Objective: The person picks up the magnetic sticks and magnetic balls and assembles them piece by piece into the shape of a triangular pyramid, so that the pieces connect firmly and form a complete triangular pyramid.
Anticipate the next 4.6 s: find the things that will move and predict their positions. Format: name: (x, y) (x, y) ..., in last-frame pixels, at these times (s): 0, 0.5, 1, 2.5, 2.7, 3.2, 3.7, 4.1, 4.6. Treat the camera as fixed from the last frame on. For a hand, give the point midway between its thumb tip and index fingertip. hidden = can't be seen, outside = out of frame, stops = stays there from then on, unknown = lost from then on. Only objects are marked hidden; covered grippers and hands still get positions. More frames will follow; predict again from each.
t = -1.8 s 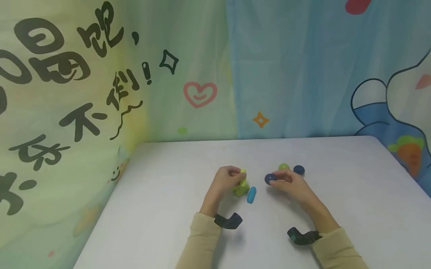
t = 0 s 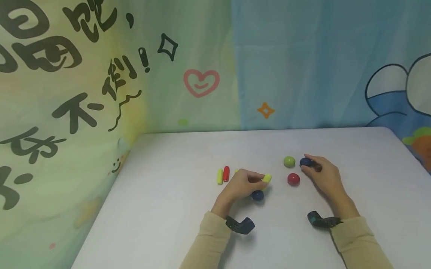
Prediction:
dark blue magnetic ball: (258, 195) (265, 199) (267, 199) hidden hidden (259, 198) stops
dark blue magnetic ball: (306, 162) (285, 165) (279, 168) (262, 174) stops
yellow-green magnetic stick: (265, 181) (269, 184) (270, 184) (260, 183) (255, 181) (258, 182) stops
left hand: (270, 181) (273, 182) (275, 182) (263, 185) (259, 183) (261, 182) (252, 181) (251, 183) (254, 180)
right hand: (307, 159) (289, 163) (284, 167) (299, 170) (298, 171) (297, 171) (276, 181) (267, 185) (270, 184)

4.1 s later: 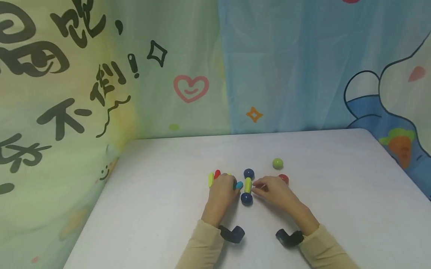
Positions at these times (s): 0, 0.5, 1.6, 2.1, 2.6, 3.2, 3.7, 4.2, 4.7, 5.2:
dark blue magnetic ball: (246, 199) (246, 199) (223, 219) (227, 214) (230, 214) (232, 214) (218, 215) (216, 214) (216, 212) (220, 211)
dark blue magnetic ball: (249, 174) (249, 174) (226, 189) (226, 186) (231, 186) (230, 185) (221, 187) (218, 187) (220, 185) (221, 184)
yellow-green magnetic stick: (248, 185) (248, 185) (224, 201) (226, 197) (230, 197) (230, 196) (220, 198) (218, 199) (219, 197) (221, 196)
light blue magnetic stick: (238, 185) hidden (238, 189) (245, 190) (245, 188) (243, 190) (233, 194) (231, 194) (232, 193) (233, 190)
yellow-green magnetic stick: hidden hidden (229, 180) (229, 180) (229, 180) (229, 180) (229, 180) (227, 179) (228, 181) (242, 197)
left hand: (242, 185) (245, 182) (230, 205) (231, 201) (235, 201) (236, 201) (226, 204) (223, 204) (224, 200) (226, 196)
right hand: (257, 186) (260, 185) (246, 184) (252, 189) (254, 189) (252, 191) (248, 182) (238, 179) (239, 179) (250, 193)

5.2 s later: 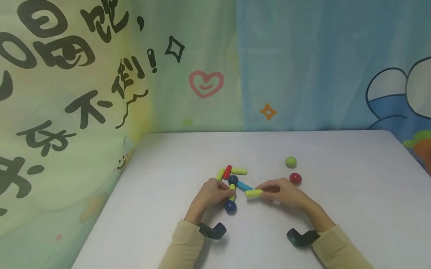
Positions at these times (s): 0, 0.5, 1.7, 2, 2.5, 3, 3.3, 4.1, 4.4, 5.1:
red magnetic ball: (296, 179) (296, 179) (287, 185) (263, 194) (260, 193) stops
yellow-green magnetic stick: (254, 194) (249, 203) (246, 204) (246, 204) (248, 207) (248, 206) (248, 206) (247, 203) stops
right hand: (262, 190) (257, 199) (287, 183) (267, 192) (263, 193) (259, 192) stops

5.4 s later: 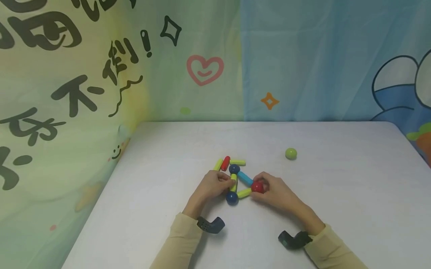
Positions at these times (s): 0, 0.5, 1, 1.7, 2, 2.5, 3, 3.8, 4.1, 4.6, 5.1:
red magnetic ball: (257, 187) (258, 183) (258, 188) (260, 194) stops
yellow-green magnetic stick: (238, 162) (238, 162) (238, 162) (238, 162) (238, 162) (238, 162) (241, 162) (250, 166) (245, 168) (240, 173) (239, 176)
right hand: (256, 186) (256, 181) (255, 184) (259, 191) (262, 181) (245, 160) (247, 161) (254, 166) (248, 167) (245, 172) (246, 167)

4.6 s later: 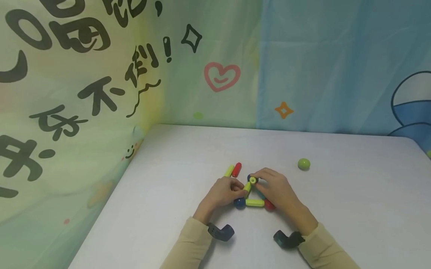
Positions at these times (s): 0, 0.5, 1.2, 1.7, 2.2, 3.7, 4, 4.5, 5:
red magnetic stick: (236, 170) (236, 170) (236, 171) (252, 164) (252, 183) (247, 197) stops
right hand: (257, 179) (258, 174) (243, 170) (256, 166) (256, 176) (252, 194) (252, 193) (259, 182) (242, 173)

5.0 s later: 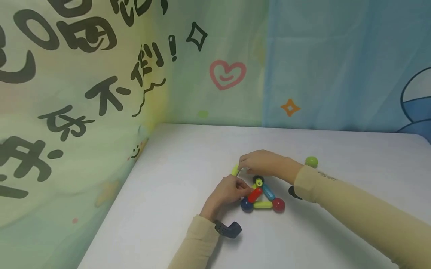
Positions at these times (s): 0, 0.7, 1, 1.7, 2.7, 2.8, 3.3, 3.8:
yellow-green magnetic stick: (236, 170) (253, 166) (267, 168) (275, 183) (271, 195) stops
right hand: (249, 172) (262, 167) (271, 170) (279, 183) (275, 194) (274, 194) (274, 192) (313, 160)

